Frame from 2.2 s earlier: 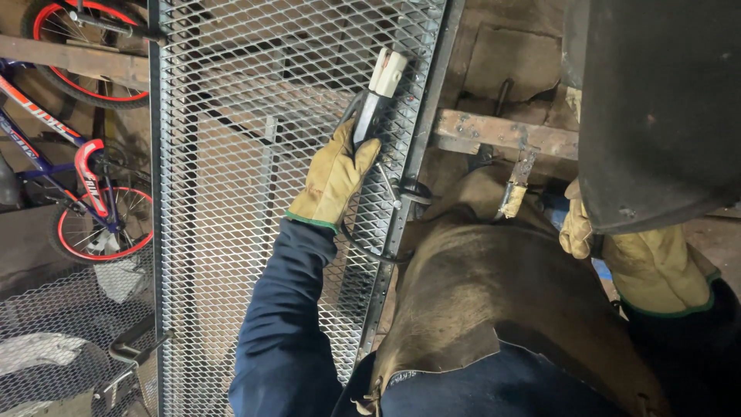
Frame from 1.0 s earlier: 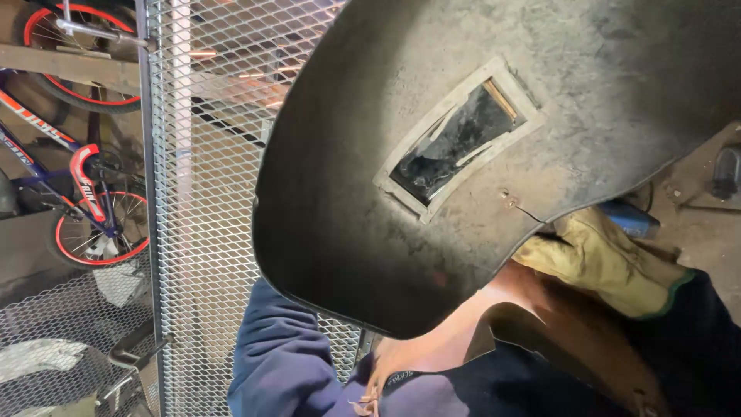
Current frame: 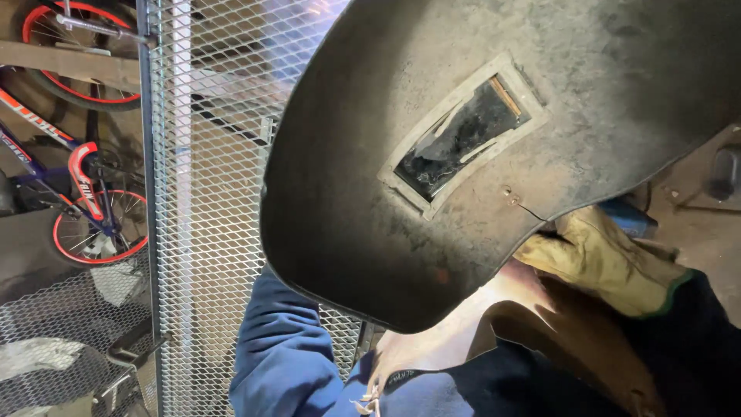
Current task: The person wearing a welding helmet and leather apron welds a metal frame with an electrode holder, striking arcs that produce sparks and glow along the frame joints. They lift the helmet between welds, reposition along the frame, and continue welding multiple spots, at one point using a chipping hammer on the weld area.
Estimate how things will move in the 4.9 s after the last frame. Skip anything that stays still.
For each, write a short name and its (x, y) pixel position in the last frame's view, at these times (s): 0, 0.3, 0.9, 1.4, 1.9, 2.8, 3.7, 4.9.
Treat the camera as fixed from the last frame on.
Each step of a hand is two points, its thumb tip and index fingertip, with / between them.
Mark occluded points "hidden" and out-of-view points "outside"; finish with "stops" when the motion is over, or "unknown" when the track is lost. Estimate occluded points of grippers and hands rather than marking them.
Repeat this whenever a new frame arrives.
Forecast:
black and white electrode holder: hidden (338, 112) (431, 377) outside outside outside outside hidden
dark handheld welding shield: (479, 141) (562, 103) (571, 137) (435, 325) outside outside outside outside
short welding rod stub: hidden hidden (400, 334) outside outside hidden hidden hidden
left hand: (372, 131)/(358, 104) (351, 163)/(334, 143) (479, 405)/(434, 390) outside outside outside outside outside
right hand: (524, 241)/(510, 218) (556, 232)/(537, 214) (550, 207)/(537, 210) (440, 331)/(438, 327) outside outside outside outside

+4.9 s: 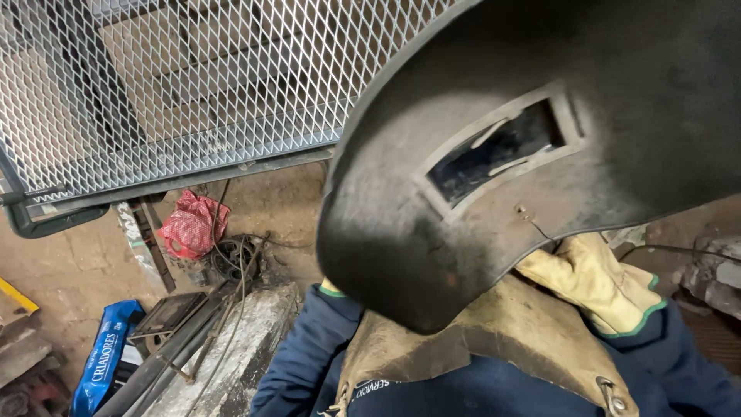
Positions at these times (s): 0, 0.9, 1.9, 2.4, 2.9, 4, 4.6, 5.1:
black and white electrode holder: hidden hidden (374, 150) (377, 152) (378, 152) hidden (338, 178) (318, 229)
dark handheld welding shield: (521, 145) (507, 148) (610, 103) (609, 111) (560, 114) (470, 159) (657, 82) (625, 3)
left hand: (383, 198)/(382, 178) (384, 205)/(377, 179) (376, 211)/(355, 184) (379, 210)/(355, 185) (371, 212)/(359, 186) (363, 217)/(346, 186) (347, 234)/(322, 207) (322, 265)/(281, 243)
right hand: (512, 248)/(511, 228) (504, 256)/(502, 226) (617, 219)/(610, 234) (622, 227)/(617, 233) (548, 234)/(549, 240) (496, 262)/(488, 238) (599, 204)/(587, 215) unknown

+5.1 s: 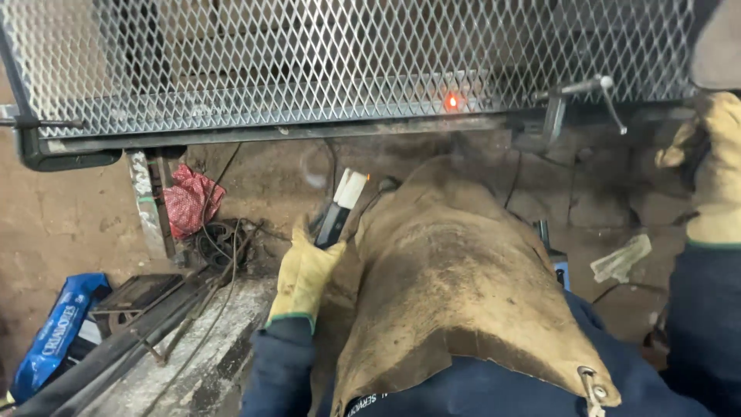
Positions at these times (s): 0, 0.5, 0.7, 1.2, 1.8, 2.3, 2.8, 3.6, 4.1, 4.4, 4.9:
black and white electrode holder: (340, 206) (337, 296) (336, 301) (341, 234) (320, 281) (391, 237) (317, 331) (332, 411) (337, 411) (319, 410) (295, 404)
dark handheld welding shield: (699, 2) outside outside hidden hidden hidden hidden hidden hidden hidden hidden
long welding rod: hidden hidden hidden hidden hidden hidden hidden hidden outside outside (370, 265)
left hand: (341, 243)/(300, 216) (364, 314)/(359, 324) (358, 319)/(353, 326) (349, 262)/(330, 263) (336, 304)/(332, 304) (397, 265)/(385, 262) (347, 342)/(347, 345) (350, 412)/(337, 414) (353, 414)/(343, 415) (338, 411)/(328, 411) outside/(287, 403)

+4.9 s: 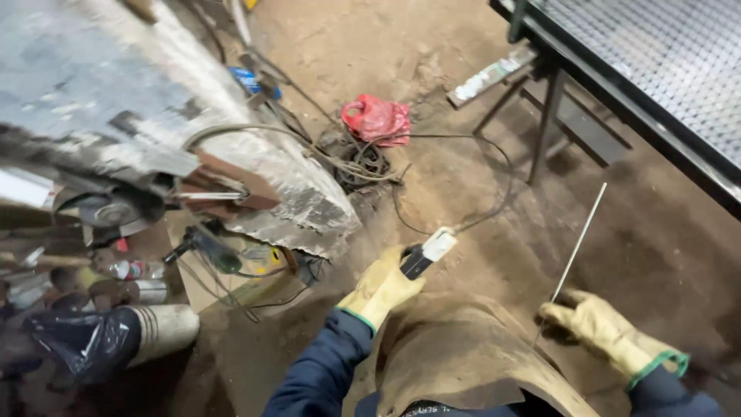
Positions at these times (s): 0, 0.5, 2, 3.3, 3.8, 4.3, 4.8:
black and white electrode holder: (425, 255) (547, 325) (600, 344) (497, 109) (566, 51) (607, 7) (602, 50)
long welding rod: (575, 253) (732, 332) (701, 342) (603, 111) (660, 96) (696, 76) (682, 103)
left hand: (422, 275)/(414, 249) (530, 310)/(521, 275) (583, 345)/(586, 307) (505, 147)/(500, 152) (566, 77)/(568, 68) (604, 23)/(614, 23) (594, 61)/(608, 51)
right hand: (548, 305)/(548, 308) (686, 337)/(668, 323) (677, 351)/(637, 340) unknown

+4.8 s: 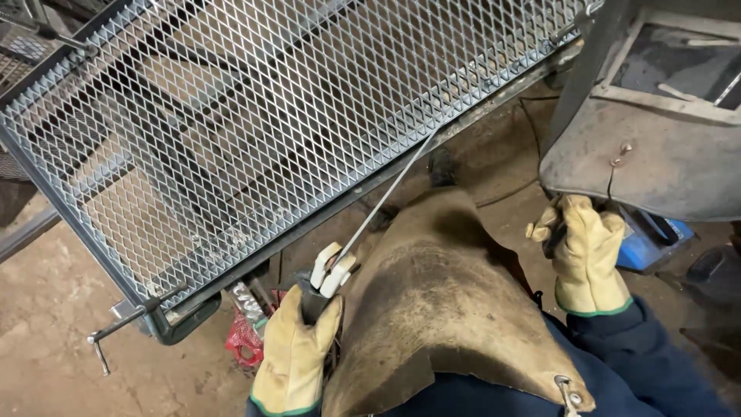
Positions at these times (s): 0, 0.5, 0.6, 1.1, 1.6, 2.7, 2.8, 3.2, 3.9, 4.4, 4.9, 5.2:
black and white electrode holder: (321, 287) (340, 261) (342, 260) (332, 261) (330, 258) (330, 249) (335, 253) (338, 274) (349, 271) stops
dark handheld welding shield: (654, 104) (571, 121) (538, 135) (527, 144) (527, 148) (543, 144) (561, 133) (662, 111) (546, 138) (534, 145) (531, 146) (566, 128)
left hand: (337, 301)/(320, 276) (357, 276)/(338, 253) (358, 276)/(337, 250) (350, 275)/(325, 250) (347, 275)/(322, 251) (351, 273)/(326, 252) (353, 275)/(329, 252) (351, 286)/(333, 265) (364, 283)/(348, 267) (364, 279)/(340, 255) (364, 276)/(341, 252) (362, 281)/(352, 255)
right hand: (583, 204)/(560, 216) (540, 255)/(512, 246) (528, 257)/(505, 247) (525, 230)/(515, 219) (492, 259)/(485, 256) (504, 249)/(502, 239) (509, 248)/(505, 251) (564, 218)/(548, 236) (514, 249)/(507, 250) (502, 251)/(502, 248) (502, 252)/(500, 246) (513, 246)/(506, 248)

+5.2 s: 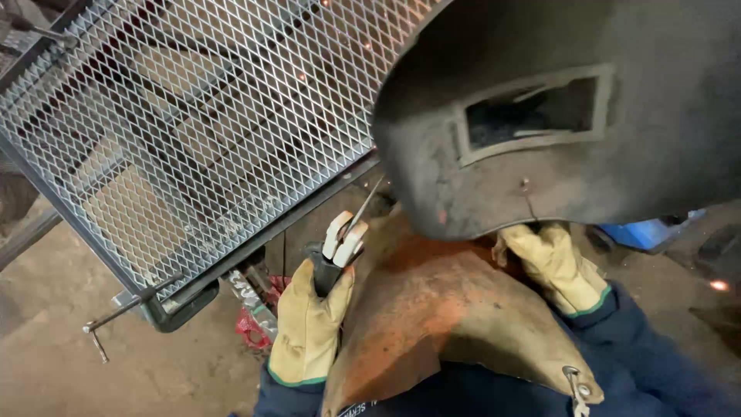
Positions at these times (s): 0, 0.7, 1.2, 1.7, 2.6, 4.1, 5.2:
black and white electrode holder: (332, 261) (320, 281) (323, 280) (323, 279) (312, 299) (318, 289) (309, 299)
dark handheld welding shield: (556, 110) (625, 87) (499, 137) (498, 138) (611, 83) (481, 140) (547, 91)
long welding rod: (375, 189) (373, 179) hidden hidden (360, 188) hidden (351, 194)
left hand: (349, 272)/(338, 246) (335, 293)/(319, 273) (340, 290)/(312, 273) (343, 290)/(307, 275) (329, 308)/(308, 290) (336, 298)/(306, 282) (325, 310)/(308, 290)
right hand: (506, 233)/(500, 235) (546, 202)/(534, 226) (493, 249)/(490, 236) (489, 250)/(488, 247) (542, 215)/(527, 226) (484, 248)/(481, 231) (516, 221)/(508, 225)

